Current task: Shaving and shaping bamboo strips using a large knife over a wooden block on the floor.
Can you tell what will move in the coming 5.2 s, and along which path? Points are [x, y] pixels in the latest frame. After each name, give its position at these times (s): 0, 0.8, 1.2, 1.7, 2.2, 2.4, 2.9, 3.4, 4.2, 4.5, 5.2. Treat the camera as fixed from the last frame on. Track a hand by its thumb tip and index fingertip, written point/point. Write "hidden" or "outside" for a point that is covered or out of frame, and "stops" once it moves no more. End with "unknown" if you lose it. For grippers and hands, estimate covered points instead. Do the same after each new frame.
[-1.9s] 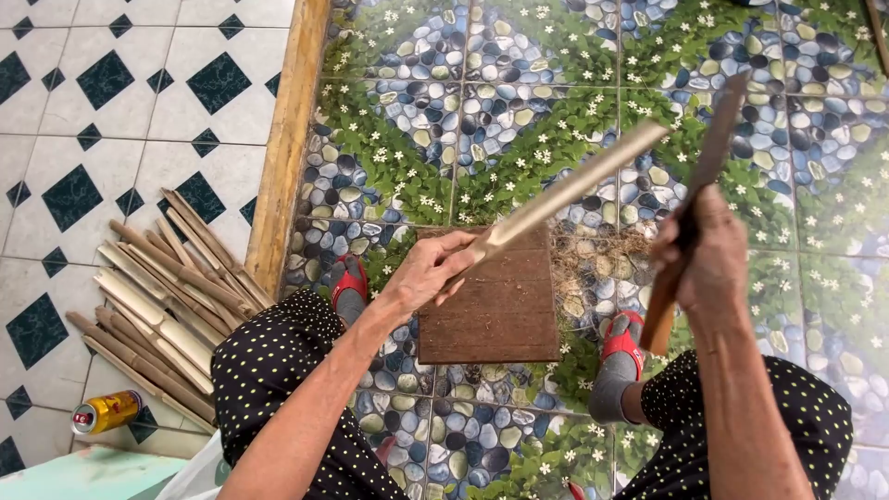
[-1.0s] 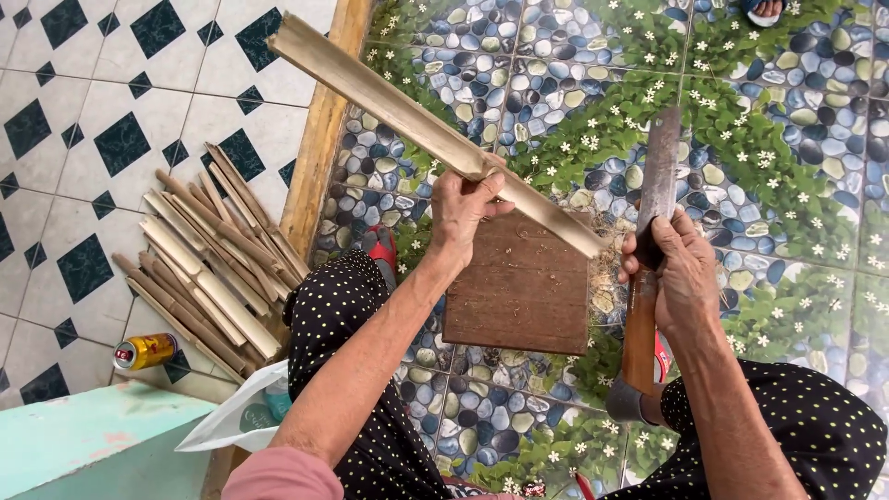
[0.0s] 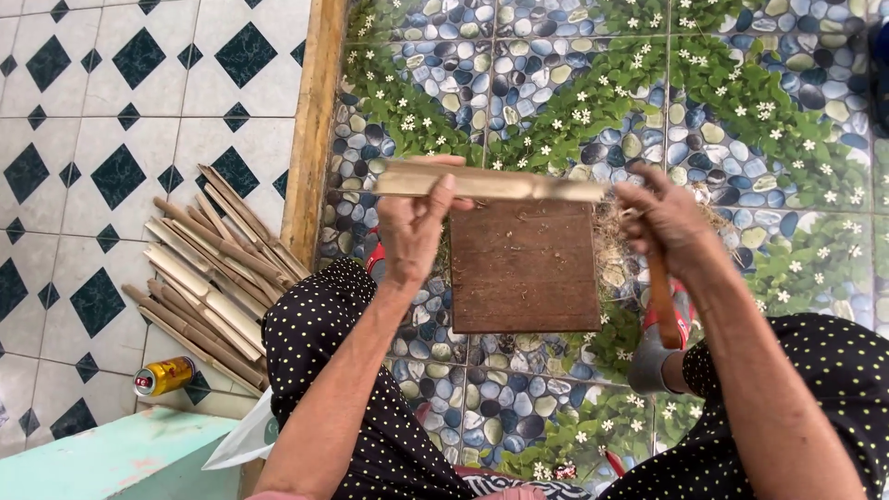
pale split bamboo strip: [497, 185] [465, 187] [459, 193] [461, 192] [466, 197] [465, 196] [449, 181] [440, 194] [545, 183] [577, 249] [558, 185]
large knife with orange wooden handle: [657, 257] [618, 235] [597, 245] [570, 253] [556, 261] [549, 261] [598, 251] [608, 249] [665, 185] [708, 167] [648, 177]
left hand: [447, 178]/[446, 166] [441, 181]/[445, 167] [444, 183]/[446, 174] [445, 185]/[446, 178] [459, 192]/[459, 185] [455, 186]/[455, 179] [419, 166]/[422, 148] [424, 188]/[424, 183] [480, 192]/[489, 168] [538, 251]/[578, 228] [530, 245]/[527, 225]
right hand: [617, 186]/[635, 172] [607, 215]/[597, 213] [585, 209]/[585, 220] [557, 213]/[557, 231] [549, 224]/[546, 244] [536, 229]/[533, 252] [590, 233]/[589, 235] [586, 236]/[592, 226] [638, 169]/[648, 160] [672, 164]/[684, 131] [654, 180]/[648, 158]

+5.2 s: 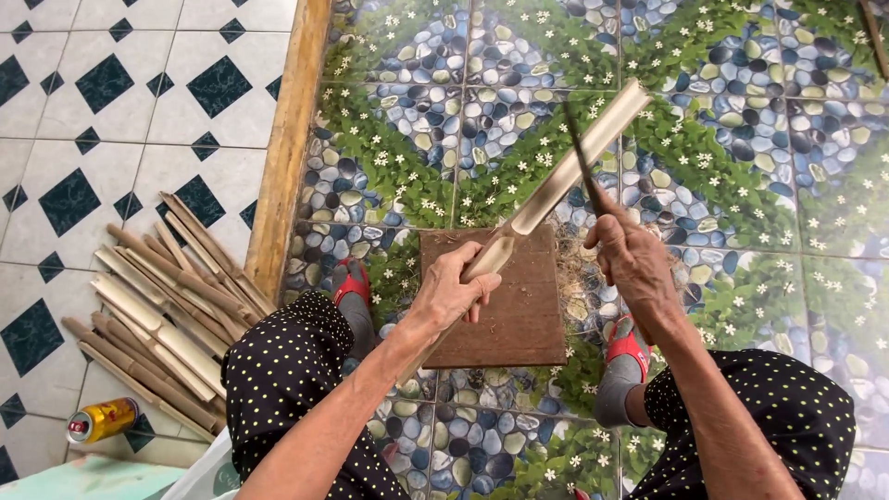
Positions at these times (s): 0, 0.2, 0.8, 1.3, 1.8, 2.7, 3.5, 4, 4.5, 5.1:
pale split bamboo strip: [525, 225] [516, 213] [528, 216] [542, 227] [544, 246] [506, 229] [496, 195] [513, 193] [525, 186] [542, 192]
large knife with orange wooden handle: [606, 219] [579, 247] [589, 239] [647, 208] [683, 191] [723, 228] [546, 273] [582, 231] [576, 231] [598, 218]
left hand: [499, 281]/[497, 262] [497, 273]/[492, 255] [501, 278]/[494, 265] [501, 292]/[496, 279] [499, 312]/[497, 296] [488, 291]/[481, 290] [496, 257]/[489, 233] [514, 258]/[504, 216] [506, 257]/[493, 218] [525, 270]/[514, 219]
right hand: [611, 223]/[606, 203] [554, 257]/[564, 213] [565, 240]/[579, 206] [623, 209]/[646, 176] [664, 187]/[691, 166] [734, 172]/[737, 135] [522, 280]/[525, 240] [563, 237]/[571, 202] [557, 237]/[566, 204] [573, 221]/[590, 188]

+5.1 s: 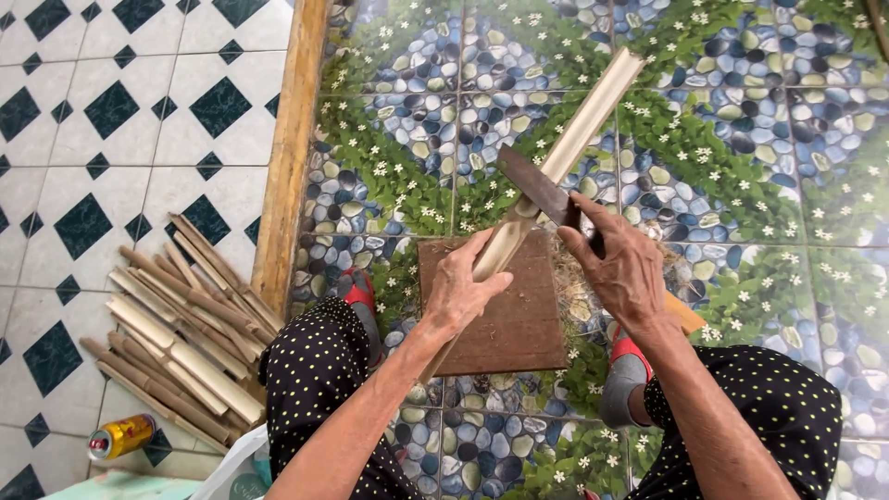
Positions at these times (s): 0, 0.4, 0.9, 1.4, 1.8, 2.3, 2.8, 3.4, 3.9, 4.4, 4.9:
pale split bamboo strip: [529, 206] [552, 245] [513, 231] [512, 228] [524, 231] [542, 256] [505, 218] [523, 217] [544, 254] [551, 275] [502, 221]
large knife with orange wooden handle: [586, 228] [696, 195] [618, 224] [575, 243] [595, 236] [693, 194] [543, 290] [569, 250] [686, 193] [766, 230] [559, 259]
left hand: [516, 283]/[505, 232] [515, 326]/[511, 275] [485, 275]/[495, 246] [482, 271]/[493, 249] [489, 274]/[504, 250] [494, 302]/[510, 278] [474, 263]/[485, 265] [490, 265]/[502, 261] [499, 297]/[505, 293] [495, 318]/[513, 317] [490, 286]/[488, 242]
right hand: [561, 232]/[578, 198] [676, 182]/[691, 162] [598, 225]/[609, 194] [555, 249]/[566, 206] [574, 239]/[586, 203] [674, 181]/[688, 160] [519, 298]/[525, 258] [552, 253]/[562, 221] [667, 186]/[688, 157] [810, 162]/[803, 144] [541, 266]/[547, 225]

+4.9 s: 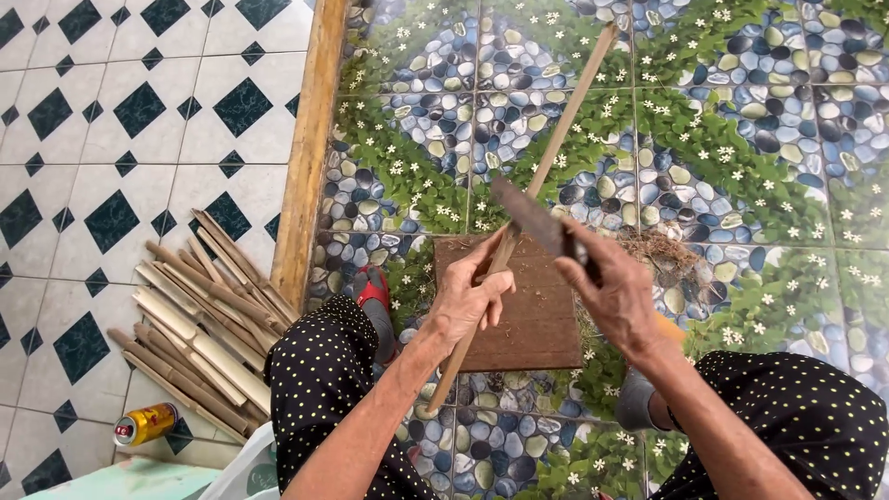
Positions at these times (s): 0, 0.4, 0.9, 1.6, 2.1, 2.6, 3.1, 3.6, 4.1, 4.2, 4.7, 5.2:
pale split bamboo strip: [522, 215] [530, 227] [555, 241] [556, 243] [542, 243] [554, 245] [567, 257] [553, 263] [520, 306] [511, 297] [474, 268] [456, 248]
large knife with orange wooden handle: [579, 254] [585, 249] [650, 213] [666, 207] [648, 220] [678, 206] [721, 192] [836, 196] [616, 254] [612, 255] [565, 282] [606, 273]
left hand: [509, 280]/[507, 236] [517, 284]/[520, 232] [524, 306]/[534, 254] [523, 310]/[523, 255] [512, 309]/[506, 274] [515, 316]/[510, 279] [518, 319]/[518, 283] [507, 328]/[504, 293] [526, 325]/[542, 296] [499, 283]/[536, 271] [489, 280]/[471, 256] [477, 254]/[462, 235]
right hand: [560, 260]/[567, 220] [560, 261]/[571, 217] [628, 211]/[643, 180] [654, 205]/[665, 176] [618, 221]/[639, 188] [648, 202]/[673, 172] [696, 179]/[777, 135] [849, 156]/[880, 128] [586, 231]/[592, 245] [587, 232]/[592, 244] [541, 250]/[537, 262] [576, 250]/[580, 247]

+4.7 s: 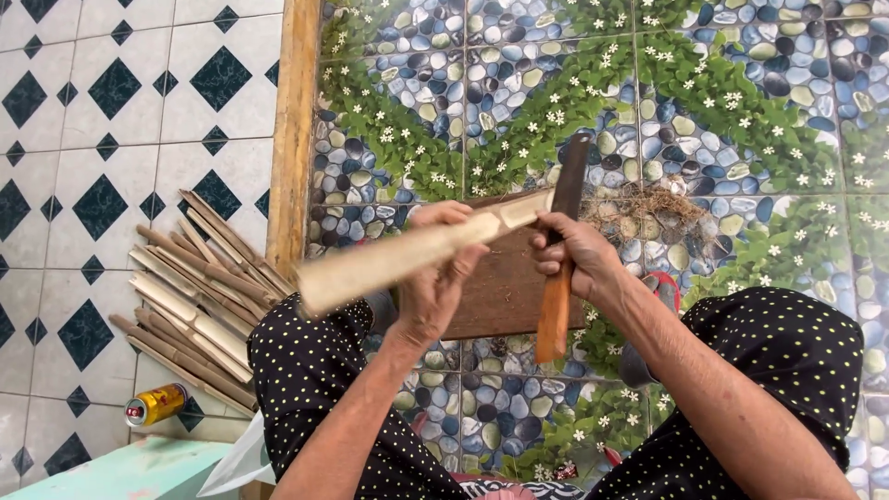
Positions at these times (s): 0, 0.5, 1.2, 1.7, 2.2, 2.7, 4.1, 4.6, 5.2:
pale split bamboo strip: [465, 233] [443, 212] [443, 206] [441, 203] [434, 200] [433, 203] [338, 192] [423, 199] [420, 204]
large knife with orange wooden handle: [561, 243] [604, 231] [550, 270] [562, 262] [550, 259] [562, 263] [560, 271] [606, 252] [520, 269]
left hand: [479, 244]/[459, 220] [465, 218]/[449, 198] [472, 209]/[451, 193] [472, 205]/[452, 192] [465, 202]/[448, 189] [465, 204]/[446, 196] [351, 184]/[337, 174] [436, 197]/[429, 178] [378, 191]/[384, 181]
right hand: [536, 212]/[532, 224] [572, 209]/[576, 207] [538, 259]/[536, 233] [544, 267]/[552, 263] [539, 263]/[543, 259] [549, 258]/[554, 263] [546, 277]/[565, 276] [596, 245]/[599, 235] [511, 239]/[506, 260]

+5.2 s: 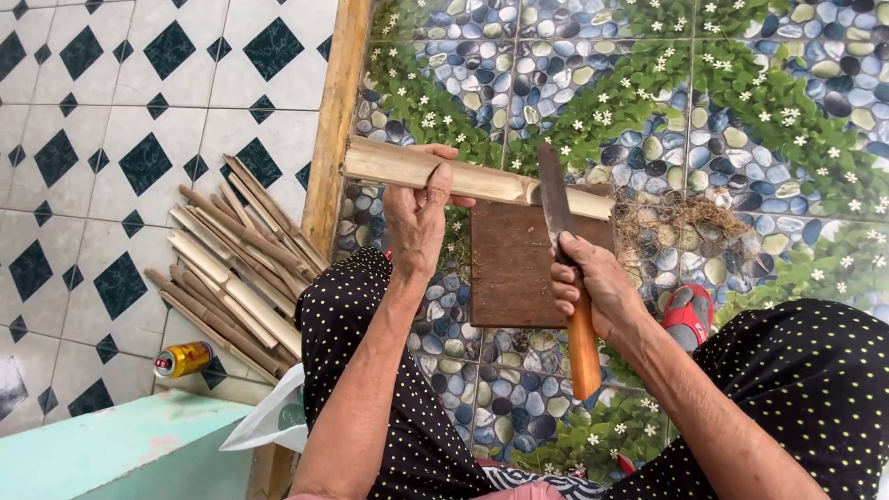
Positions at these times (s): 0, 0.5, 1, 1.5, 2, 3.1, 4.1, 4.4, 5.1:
pale split bamboo strip: [483, 182] [485, 184] [492, 186] [480, 184] [493, 189] [561, 236] [564, 263] [561, 250] [551, 265]
large knife with orange wooden handle: [567, 261] [562, 257] [575, 253] [606, 223] [605, 249] [655, 211] [735, 184] [689, 193] [712, 182]
left hand: [444, 164]/[450, 155] [456, 171]/[460, 165] [467, 171]/[467, 160] [442, 164]/[453, 159] [443, 154]/[465, 140] [580, 241]/[586, 195] [579, 277]/[601, 228] [572, 265]/[592, 218] [572, 267]/[594, 224]
right hand: [562, 230]/[553, 251] [561, 227]/[553, 250] [571, 219]/[562, 242] [576, 221]/[586, 204] [569, 254]/[586, 257] [649, 190]/[639, 201] [722, 147]/[726, 172] [679, 161]/[680, 181] [704, 154]/[698, 172]

